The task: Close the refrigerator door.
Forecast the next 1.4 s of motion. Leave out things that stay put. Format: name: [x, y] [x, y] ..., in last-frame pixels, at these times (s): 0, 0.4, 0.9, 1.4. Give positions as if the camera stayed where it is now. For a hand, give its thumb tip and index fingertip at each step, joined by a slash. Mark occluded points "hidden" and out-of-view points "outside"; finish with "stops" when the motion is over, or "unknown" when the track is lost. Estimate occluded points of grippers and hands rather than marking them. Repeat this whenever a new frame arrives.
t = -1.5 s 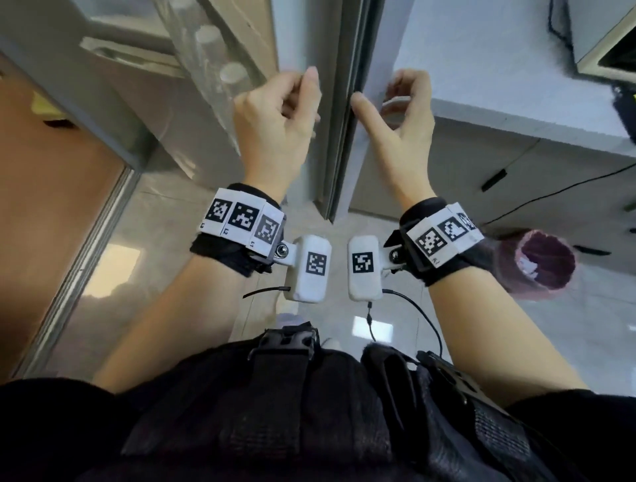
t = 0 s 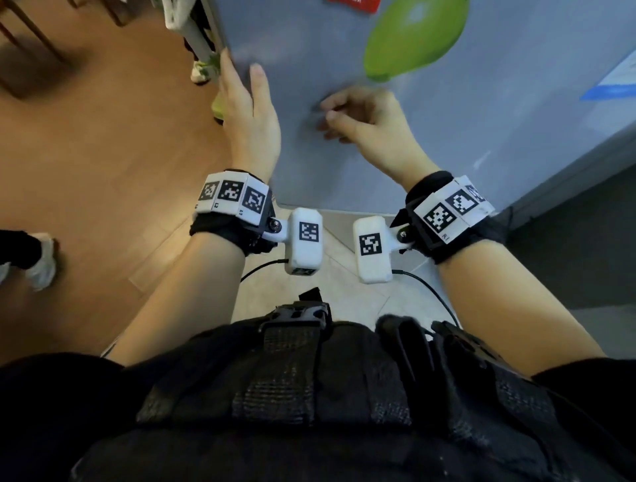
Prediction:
grey refrigerator door: [427, 114] [435, 41] [440, 24] [450, 28]
left hand: [255, 70]/[228, 56] outside outside outside
right hand: [331, 118]/[323, 111] [342, 42]/[338, 37] [363, 16]/[368, 4] [374, 33]/[380, 21]

